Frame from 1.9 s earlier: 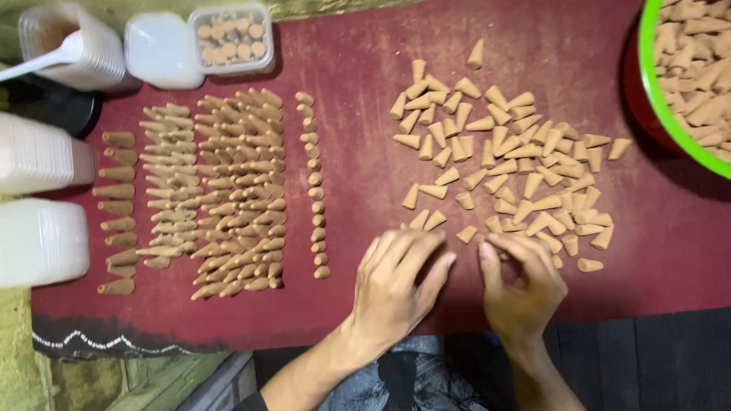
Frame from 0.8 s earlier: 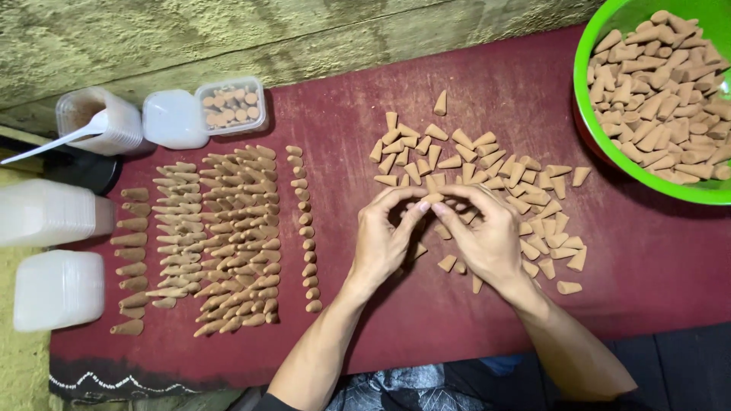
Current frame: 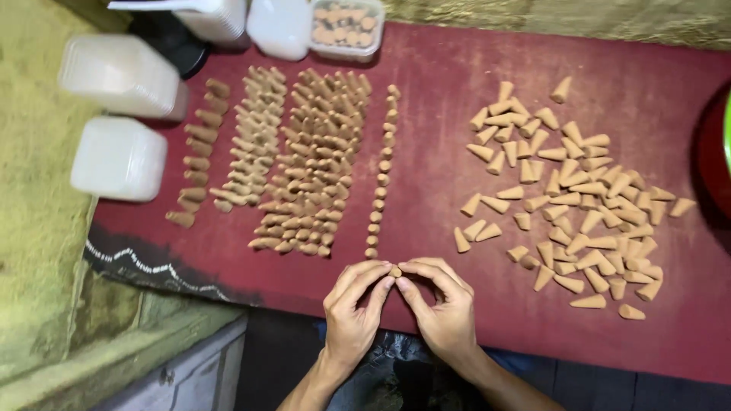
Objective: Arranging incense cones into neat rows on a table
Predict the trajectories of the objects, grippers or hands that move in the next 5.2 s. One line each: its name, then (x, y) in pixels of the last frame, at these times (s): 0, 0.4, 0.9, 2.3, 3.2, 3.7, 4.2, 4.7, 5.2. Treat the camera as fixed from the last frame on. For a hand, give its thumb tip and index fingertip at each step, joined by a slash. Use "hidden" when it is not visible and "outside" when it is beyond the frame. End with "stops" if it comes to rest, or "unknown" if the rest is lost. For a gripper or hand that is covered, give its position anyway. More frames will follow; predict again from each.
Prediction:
tan incense cone: (395, 272) (405, 252) (424, 133) (403, 95) stops
left hand: (389, 278)/(390, 267) (397, 258)/(396, 245) (442, 189)/(421, 142) (378, 242)/(363, 226) (509, 254)/(502, 239) (526, 206)/(517, 184) (524, 166)/(525, 139) (532, 166)/(528, 152) (542, 175)/(552, 158)
right hand: (399, 279)/(400, 267) (402, 259)/(405, 247) (430, 133)/(427, 119) (423, 193)/(421, 181) (532, 245)/(537, 233) (548, 197)/(551, 184) (534, 173)/(539, 156) (542, 168)/(544, 155) (551, 167)/(554, 145)

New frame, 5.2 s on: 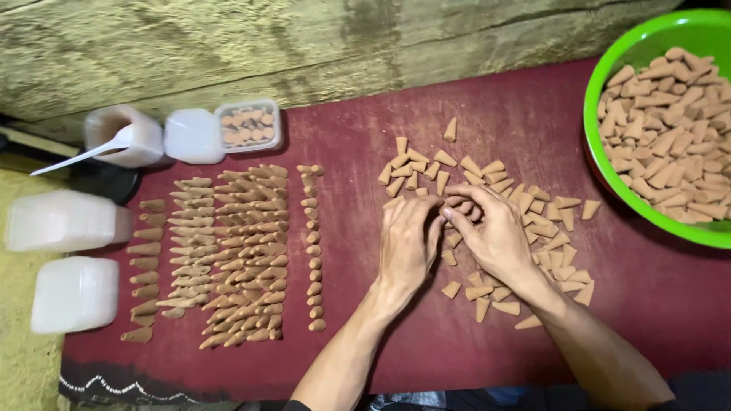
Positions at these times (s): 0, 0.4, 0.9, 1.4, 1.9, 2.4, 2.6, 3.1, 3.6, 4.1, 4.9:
tan incense cone: (442, 205) (374, 199) (316, 184) stops
tan incense cone: hidden hidden hidden hidden hidden (411, 174) (412, 177) (401, 179) (324, 191) stops
left hand: (442, 219)/(445, 203) (367, 216)/(366, 194) (313, 211)/(308, 190) (314, 204)/(310, 188) (336, 211)/(326, 181) (405, 185)/(403, 183) (404, 186)/(403, 183) (392, 202)/(396, 186) (320, 217)/(317, 199) (312, 217)/(308, 198) (371, 207)/(367, 189)
right hand: (445, 212)/(442, 192) (370, 207)/(364, 191) (312, 192)/(305, 181) (316, 188)/(310, 180) (354, 193)/(352, 184) (419, 187)/(422, 176) (418, 188)/(421, 175) (399, 192)/(399, 178) (326, 198)/(318, 189) (317, 199)/(309, 188) (408, 192)/(407, 180)

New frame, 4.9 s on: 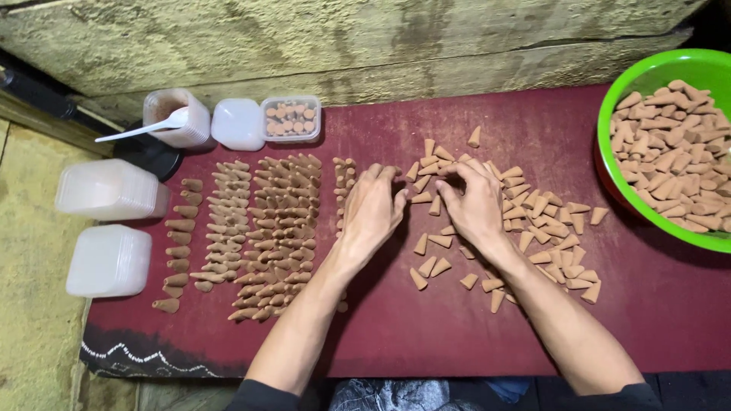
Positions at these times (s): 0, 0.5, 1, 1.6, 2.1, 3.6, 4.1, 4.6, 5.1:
tan incense cone: hidden (425, 164) (439, 161) (373, 184) (355, 191) stops
tan incense cone: hidden hidden hidden hidden hidden (434, 161) (392, 186) (356, 207) (351, 203)
left hand: (401, 197)/(399, 181) (418, 181)/(420, 172) (438, 169)/(437, 156) (368, 190)/(370, 184) (345, 206)/(346, 193) (428, 175)/(430, 165) (389, 196)/(390, 185) (347, 230)/(345, 213) (346, 228)/(341, 209)
right hand: (437, 185)/(437, 174) (440, 177)/(433, 170) (446, 175)/(446, 157) (375, 195)/(371, 181) (356, 201)/(353, 191) (438, 169)/(436, 157) (393, 193)/(392, 175) (358, 214)/(351, 202) (351, 208)/(347, 201)

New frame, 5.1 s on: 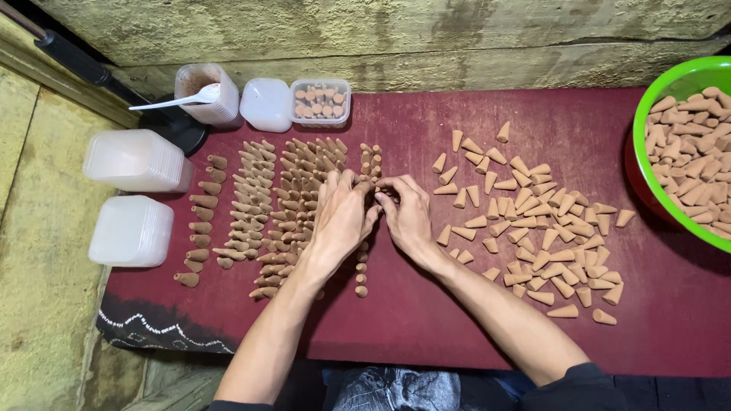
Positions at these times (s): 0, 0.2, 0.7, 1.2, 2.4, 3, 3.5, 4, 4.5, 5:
tan incense cone: hidden hidden hidden hidden (506, 207) (495, 197) (391, 207) (376, 199) stops
left hand: (372, 213)/(368, 195) (372, 214)/(368, 193) (404, 205)/(403, 187) (461, 210)/(460, 193) (509, 206)/(511, 199) (503, 205)/(502, 189) (394, 219)/(393, 203) (369, 220)/(370, 202) (371, 223)/(371, 203) (440, 232)/(441, 212)
right hand: (379, 194)/(376, 186) (378, 194)/(377, 186) (420, 202)/(422, 190) (514, 192)/(517, 180) (513, 205)/(512, 204) (499, 209)/(501, 184) (396, 217)/(391, 200) (377, 209)/(375, 198) (378, 211)/(378, 201) (471, 213)/(475, 200)

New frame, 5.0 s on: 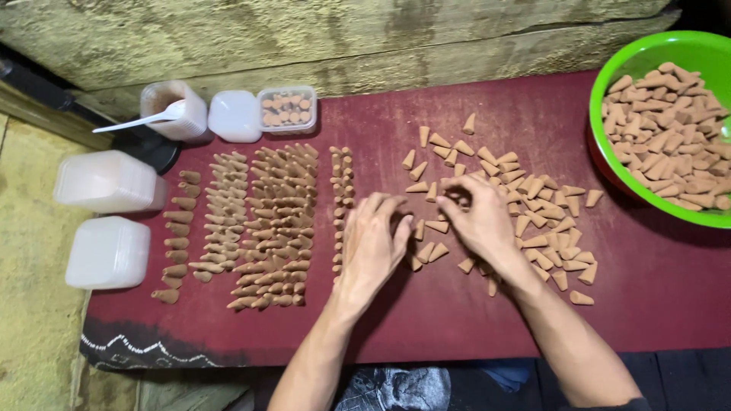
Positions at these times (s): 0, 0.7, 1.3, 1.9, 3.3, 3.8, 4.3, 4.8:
tan incense cone: hidden hidden hidden (505, 171) (351, 208) stops
left hand: (409, 225)/(408, 206) (490, 199)/(487, 186) (495, 194)/(496, 185) (491, 198)/(502, 187) (348, 228)/(345, 212) (344, 228)/(342, 212) (355, 220)/(353, 199) (462, 211)/(461, 192)
right hand: (440, 204)/(442, 191) (530, 182)/(529, 172) (548, 177)/(556, 165) (512, 174)/(516, 169) (352, 215)/(348, 204) (351, 212)/(348, 205) (364, 215)/(362, 200) (504, 190)/(505, 176)

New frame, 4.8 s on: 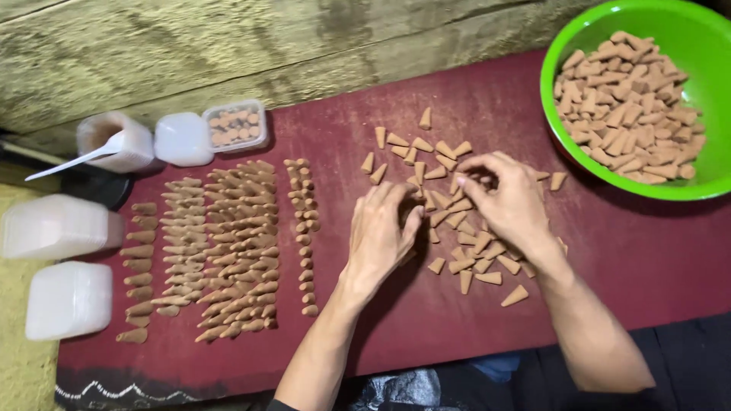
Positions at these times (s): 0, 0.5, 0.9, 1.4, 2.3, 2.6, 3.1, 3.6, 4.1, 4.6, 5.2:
tan incense cone: hidden hidden hidden (463, 202) (325, 234) (306, 233) (309, 233) (312, 235) stops
tan incense cone: (515, 296) (515, 296) (515, 296) (515, 296) (515, 296) (515, 296) (515, 296) (515, 296) (515, 296) (515, 291) (436, 278)
left hand: (419, 213)/(416, 194) (473, 223)/(473, 211) (472, 217)/(467, 214) (456, 198)/(457, 192) (324, 256)/(320, 238) (316, 256)/(305, 231) (312, 256)/(306, 237) (338, 251)/(331, 230) (392, 273)/(386, 248) (441, 279)/(426, 250) (440, 281)/(435, 269)
right hand: (461, 187)/(460, 172) (502, 176)/(502, 162) (501, 174)/(497, 167) (471, 213)/(470, 189) (331, 240)/(321, 228) (311, 241)/(302, 232) (311, 240)/(311, 233) (349, 224)/(343, 211) (520, 291)/(530, 271) (516, 284)/(520, 272) (446, 301)/(455, 278)

